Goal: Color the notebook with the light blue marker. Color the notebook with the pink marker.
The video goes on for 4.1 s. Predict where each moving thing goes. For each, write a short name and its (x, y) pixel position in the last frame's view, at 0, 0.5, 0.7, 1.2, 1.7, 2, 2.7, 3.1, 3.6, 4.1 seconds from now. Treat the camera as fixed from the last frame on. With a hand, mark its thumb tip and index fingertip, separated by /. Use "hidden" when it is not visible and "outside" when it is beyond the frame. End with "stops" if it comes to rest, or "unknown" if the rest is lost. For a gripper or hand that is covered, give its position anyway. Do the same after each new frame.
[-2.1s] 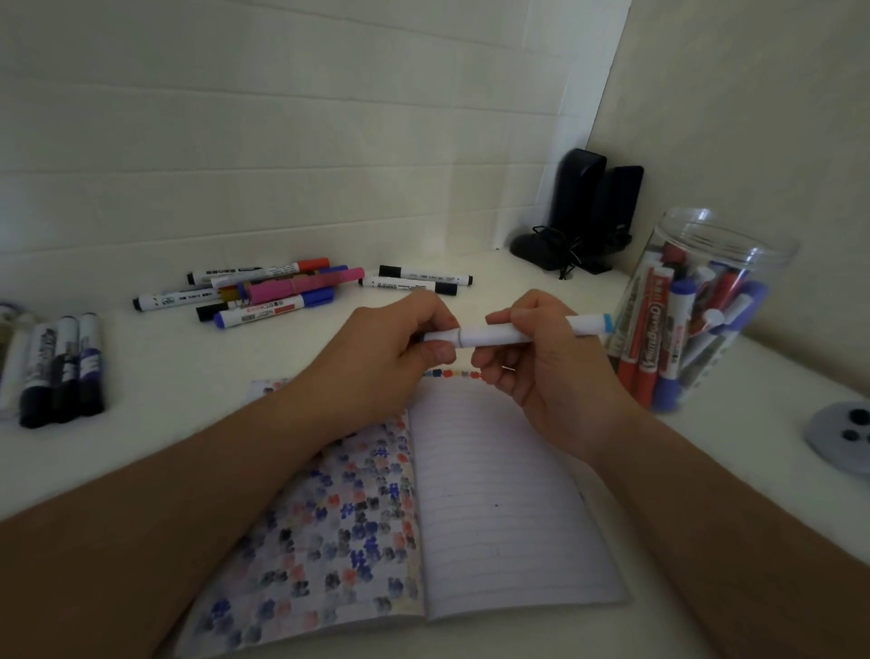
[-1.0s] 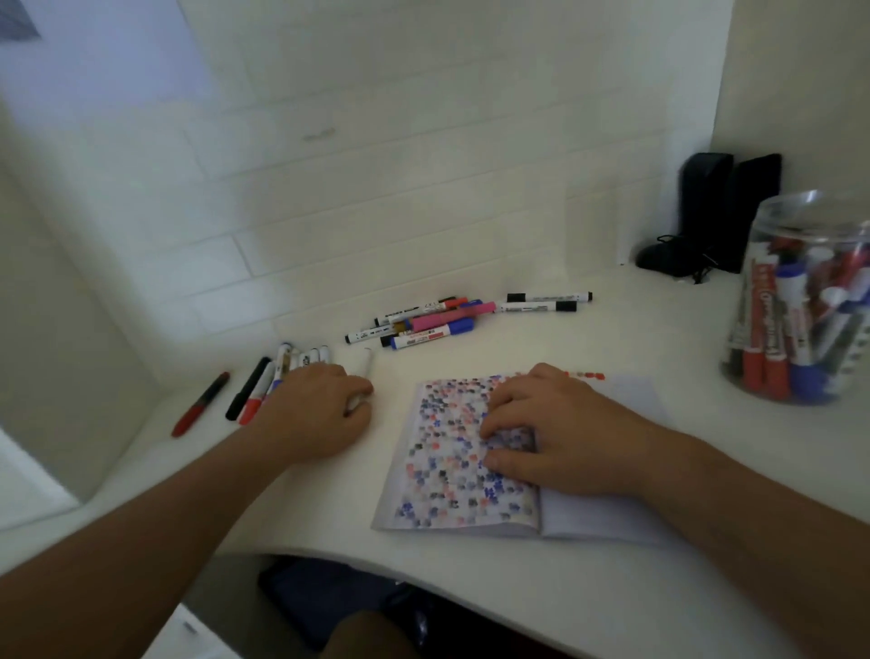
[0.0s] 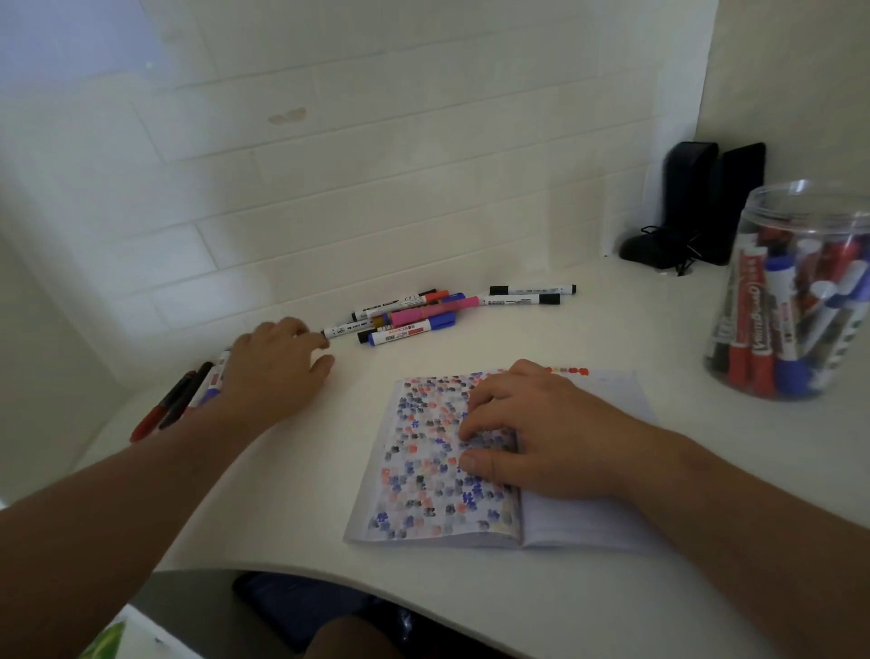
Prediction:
pink marker: (434, 310) (434, 310) (446, 304) (553, 302) (580, 288) (614, 309) (618, 316) (663, 307) (646, 326) (643, 326)
left hand: (330, 352)/(325, 345) (426, 317)/(417, 306) (426, 312)/(413, 302) (551, 301)/(539, 269) (555, 311)/(555, 273) (567, 331)/(577, 321) (595, 335)/(606, 339) (582, 397)/(568, 351) (582, 407)/(564, 371) (583, 406)/(565, 370)
right hand: (457, 459)/(452, 434) (461, 451)/(456, 426) (462, 455)/(456, 430) (573, 316)/(617, 299) (608, 274)/(602, 290) (593, 288)/(600, 305) (576, 313)/(613, 331) (618, 296)/(623, 319) (600, 347)/(623, 354) (602, 352)/(626, 351)

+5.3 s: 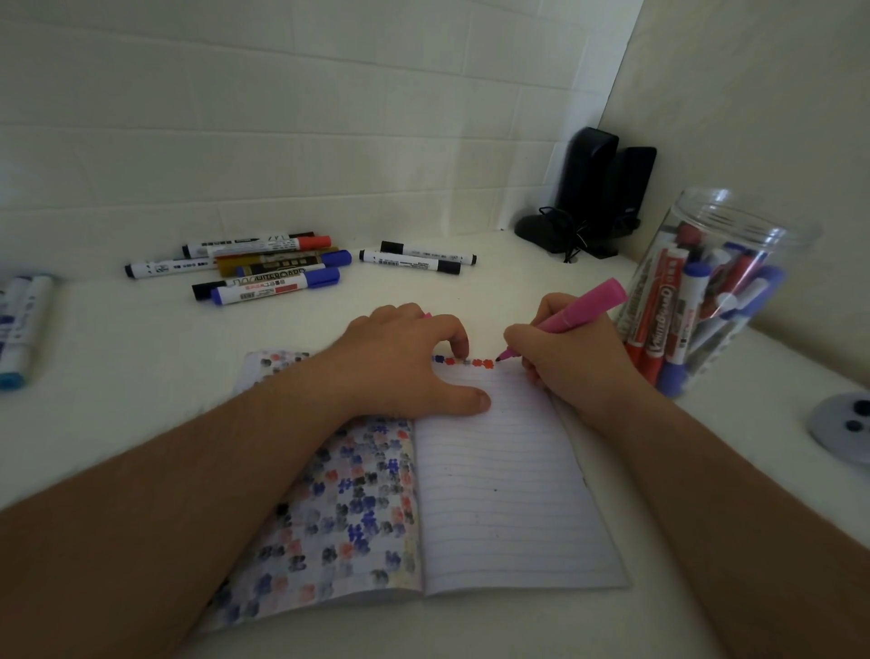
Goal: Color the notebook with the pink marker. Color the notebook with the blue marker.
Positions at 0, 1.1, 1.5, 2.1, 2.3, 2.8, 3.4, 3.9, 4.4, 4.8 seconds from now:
pink marker: (565, 318) (523, 312) (527, 302) (553, 271) (395, 203) (37, 324) stops
white marker with blue cap: (276, 287) (276, 287) (276, 287) (276, 287) (276, 287) (276, 287) (295, 284) (377, 203) (464, 289) (515, 315)
left hand: (491, 400)/(469, 357) (463, 324)/(467, 305) (464, 307)/(469, 293) (467, 298)/(479, 285) (361, 254)/(365, 236) (103, 348)/(82, 352) (266, 294)/(271, 272) (376, 191)/(374, 218) (459, 294)/(463, 281) (478, 322)/(480, 322)
right hand: (511, 335)/(533, 342) (523, 300)/(500, 307) (521, 287)/(510, 303) (494, 264)/(490, 281) (396, 373)/(393, 327) (306, 542)/(299, 454) (343, 439)/(335, 405) (363, 390)/(346, 370) (522, 261)/(536, 258) (475, 289)/(483, 311)

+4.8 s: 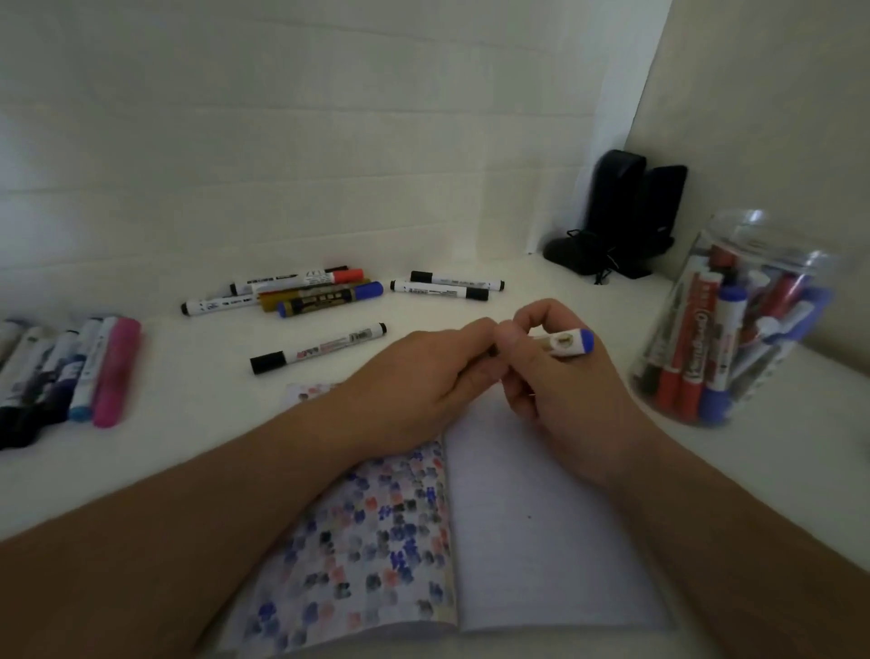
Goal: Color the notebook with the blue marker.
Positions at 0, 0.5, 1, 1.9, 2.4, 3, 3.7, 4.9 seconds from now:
white marker with blue cap: (541, 345) (522, 349) (597, 338) (583, 344) (582, 342) (583, 345) (604, 335) (505, 340)
left hand: (505, 352)/(507, 351) (514, 363)/(519, 336) (500, 421)/(498, 377) (501, 421)/(499, 376) (501, 421)/(499, 378) (500, 421)/(500, 378) (453, 365)/(491, 330) (477, 352)/(479, 321)
right hand: (501, 320)/(509, 341) (521, 324)/(508, 325) (548, 349)/(565, 356) (543, 358)/(564, 364) (544, 361)/(565, 363) (538, 363)/(565, 367) (546, 336)/(570, 338) (536, 322)/(536, 340)

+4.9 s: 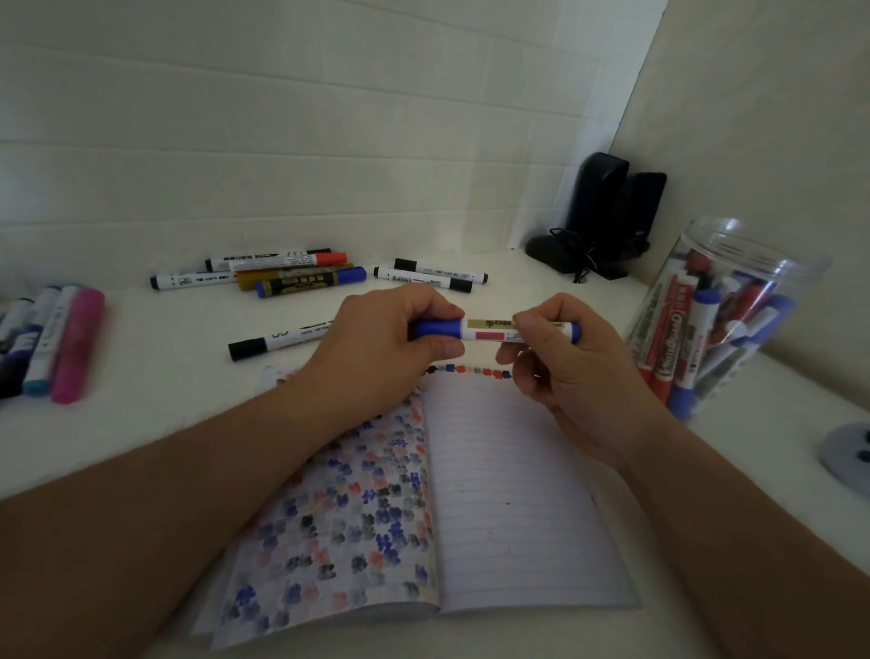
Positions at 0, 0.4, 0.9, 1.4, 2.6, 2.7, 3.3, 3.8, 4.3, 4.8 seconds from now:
white marker with blue cap: (493, 330) (490, 331) (532, 342) (824, 188) hidden hidden hidden hidden hidden hidden
clear plastic jar of markers: (710, 318) (710, 318) (710, 318) (710, 318) (710, 318) (710, 318) (705, 335) (652, 279) (663, 235) (654, 242)
left hand: (462, 341)/(466, 311) (455, 344)/(462, 317) (467, 357)/(482, 290) (468, 364)/(482, 335) (465, 366)/(476, 350) stops
right hand: (522, 315)/(521, 332) (518, 321)/(514, 340) (521, 332)/(543, 246) (808, 174)/(861, 91) (743, 234)/(755, 273) (753, 250)/(754, 287) (697, 253)/(715, 219) (645, 259)/(651, 198) (650, 288)/(675, 210) (636, 284)/(653, 195)

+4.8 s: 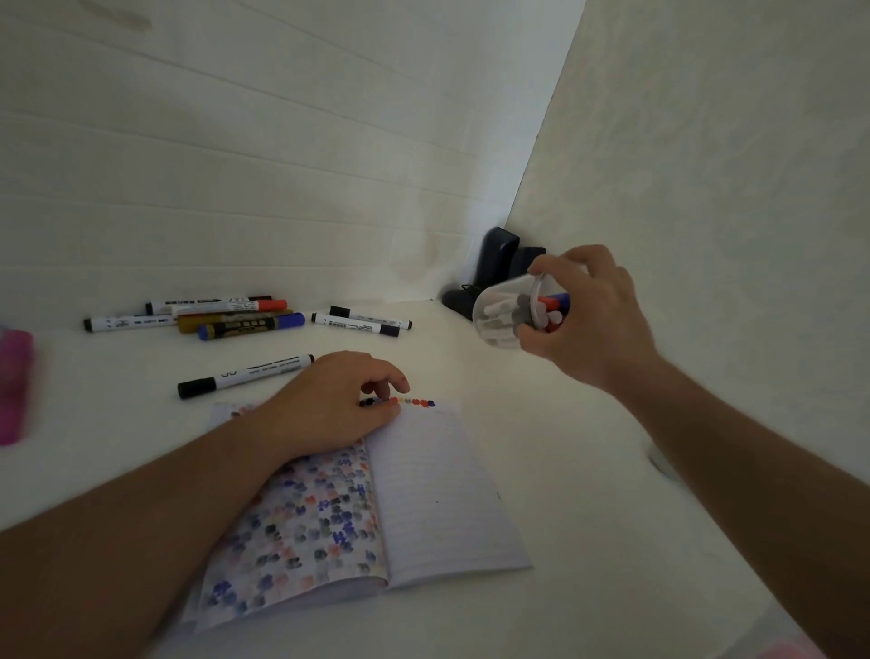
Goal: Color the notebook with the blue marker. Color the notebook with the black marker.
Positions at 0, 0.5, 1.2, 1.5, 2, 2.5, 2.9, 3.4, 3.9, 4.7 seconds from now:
white marker with black cap: (246, 375) (246, 375) (246, 375) (286, 362) (416, 352) (446, 364) (458, 367) (502, 361) (493, 370) (492, 371)
clear plastic jar of markers: (523, 311) (561, 377) (580, 363) stops
left hand: (397, 401)/(410, 387) (396, 401)/(410, 387) (361, 362)/(369, 348) (295, 365)/(288, 349) (405, 361)/(418, 333) (405, 373)/(411, 380) (418, 377)/(427, 383) (400, 446)/(388, 389) (395, 436)/(378, 404) (395, 438)/(378, 405)
right hand: (523, 333)/(531, 272) (537, 304)/(558, 318) (553, 323)/(537, 278) (461, 329)/(453, 304) (417, 334)/(388, 351) (407, 353)/(414, 369) (418, 355)/(440, 375) (464, 356)/(462, 370) (449, 387)/(469, 394) (449, 389)/(470, 395)

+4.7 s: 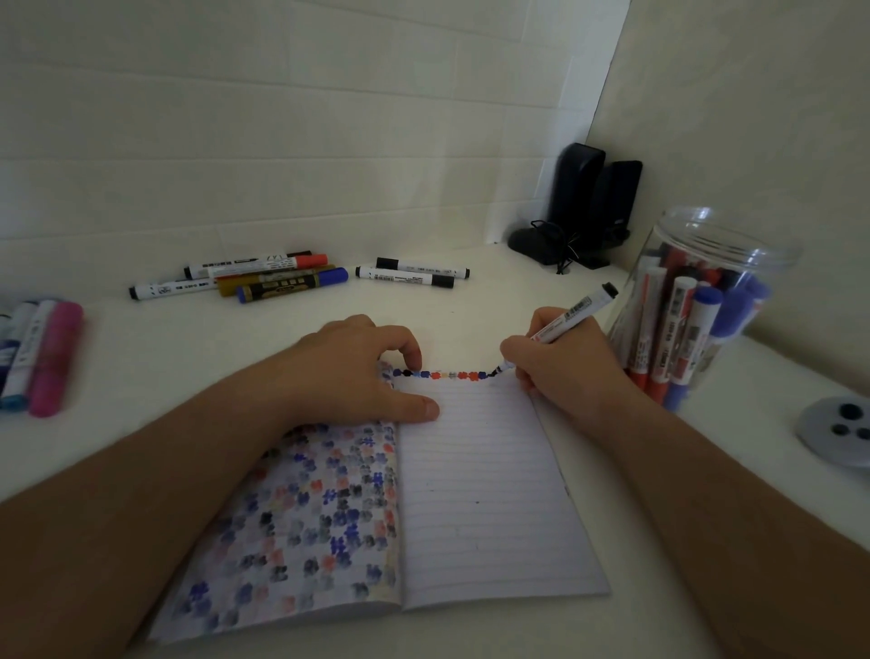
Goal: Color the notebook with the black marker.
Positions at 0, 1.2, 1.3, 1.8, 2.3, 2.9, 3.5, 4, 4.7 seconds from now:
white marker with black cap: (559, 326) (557, 326) (554, 326) (561, 307) (512, 319) (489, 323) (491, 315) outside (806, 144)
left hand: (440, 410)/(423, 369) (442, 409)/(424, 368) (442, 410)/(425, 368) (413, 337)/(413, 303) (437, 352)/(428, 320) (432, 339)/(431, 313) (438, 334)/(440, 287) (461, 366)/(470, 315) (456, 364)/(460, 316)
right hand: (509, 348)/(536, 355) (511, 348)/(535, 353) (510, 349)/(535, 355) (507, 300)/(515, 302) (528, 313)/(482, 316) (495, 309)/(479, 322) (497, 298)/(483, 312) (790, 35)/outside (797, 101)/(828, 78)

